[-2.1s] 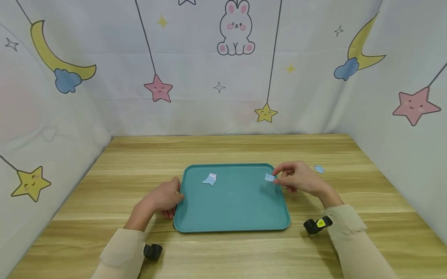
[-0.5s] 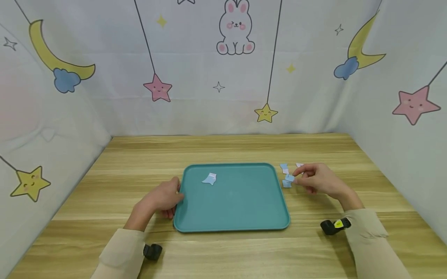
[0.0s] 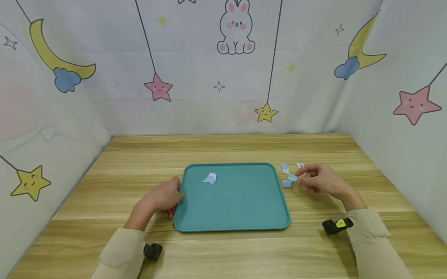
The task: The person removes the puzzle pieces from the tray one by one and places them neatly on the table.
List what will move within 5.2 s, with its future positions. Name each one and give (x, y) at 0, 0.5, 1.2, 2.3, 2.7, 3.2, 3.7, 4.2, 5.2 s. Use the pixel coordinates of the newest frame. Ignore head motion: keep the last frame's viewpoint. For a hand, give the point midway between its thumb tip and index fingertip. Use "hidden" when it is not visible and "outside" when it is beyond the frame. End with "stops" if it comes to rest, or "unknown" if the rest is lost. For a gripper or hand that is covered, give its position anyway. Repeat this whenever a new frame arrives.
small light blue puzzle piece: (293, 177) (296, 177) (301, 177) (305, 181) stops
right hand: (292, 178) (295, 178) (299, 177) (302, 180) (302, 181) (304, 181) (303, 181) (303, 181) (303, 172)

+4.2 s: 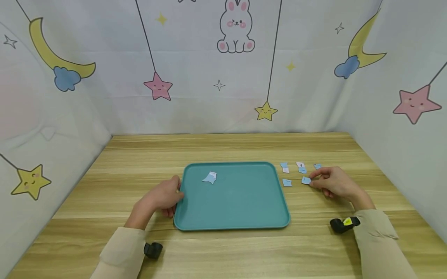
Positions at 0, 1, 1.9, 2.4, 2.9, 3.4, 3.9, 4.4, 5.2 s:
right hand: (303, 180) (303, 171) (296, 168) (291, 168) (288, 169) (284, 169) (278, 168) (272, 168) (264, 168)

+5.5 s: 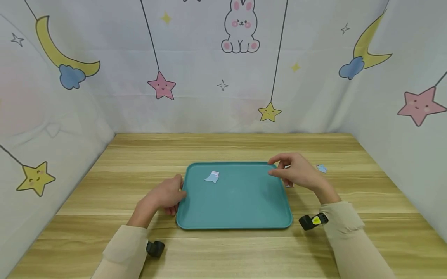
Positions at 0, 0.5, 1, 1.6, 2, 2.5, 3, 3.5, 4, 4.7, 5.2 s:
right hand: (264, 169) (258, 169) (253, 169) (248, 172) (245, 173) (242, 173) (239, 174) (237, 174) (234, 175) (231, 176) (229, 176)

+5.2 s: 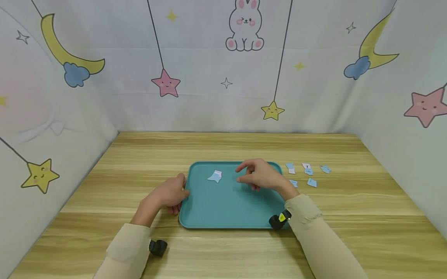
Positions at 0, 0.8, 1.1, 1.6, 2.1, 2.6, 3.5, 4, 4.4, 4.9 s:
right hand: (233, 176) (228, 175) (227, 176) (224, 176) (221, 176) (218, 175) (214, 175) unknown

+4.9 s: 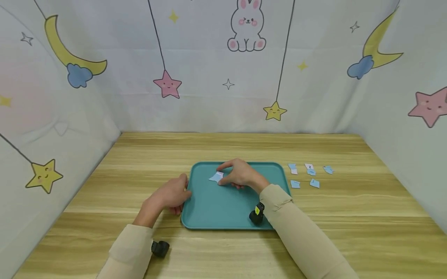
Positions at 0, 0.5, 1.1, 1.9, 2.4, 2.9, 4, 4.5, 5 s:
pointed blue and white puzzle piece: (217, 177) (216, 177) (217, 178) (227, 176) (232, 175) (236, 174) (248, 176) (255, 177) (262, 177)
right hand: (214, 176) (212, 177) (213, 178) (222, 175) (228, 175) (232, 173) (243, 175) (250, 176) (257, 176)

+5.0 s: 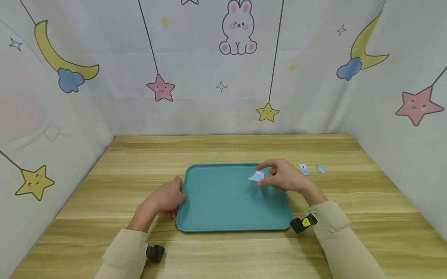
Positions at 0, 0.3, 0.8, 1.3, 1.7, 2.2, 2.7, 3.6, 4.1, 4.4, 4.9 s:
pointed blue and white puzzle piece: (257, 177) (260, 177) (265, 175) (271, 176) (274, 176) (279, 176) (283, 176) (295, 177) (299, 177) (301, 176) (307, 177)
right hand: (252, 176) (255, 177) (261, 176) (266, 176) (269, 176) (273, 176) (279, 176) (289, 176) (294, 176) (296, 176) (302, 176)

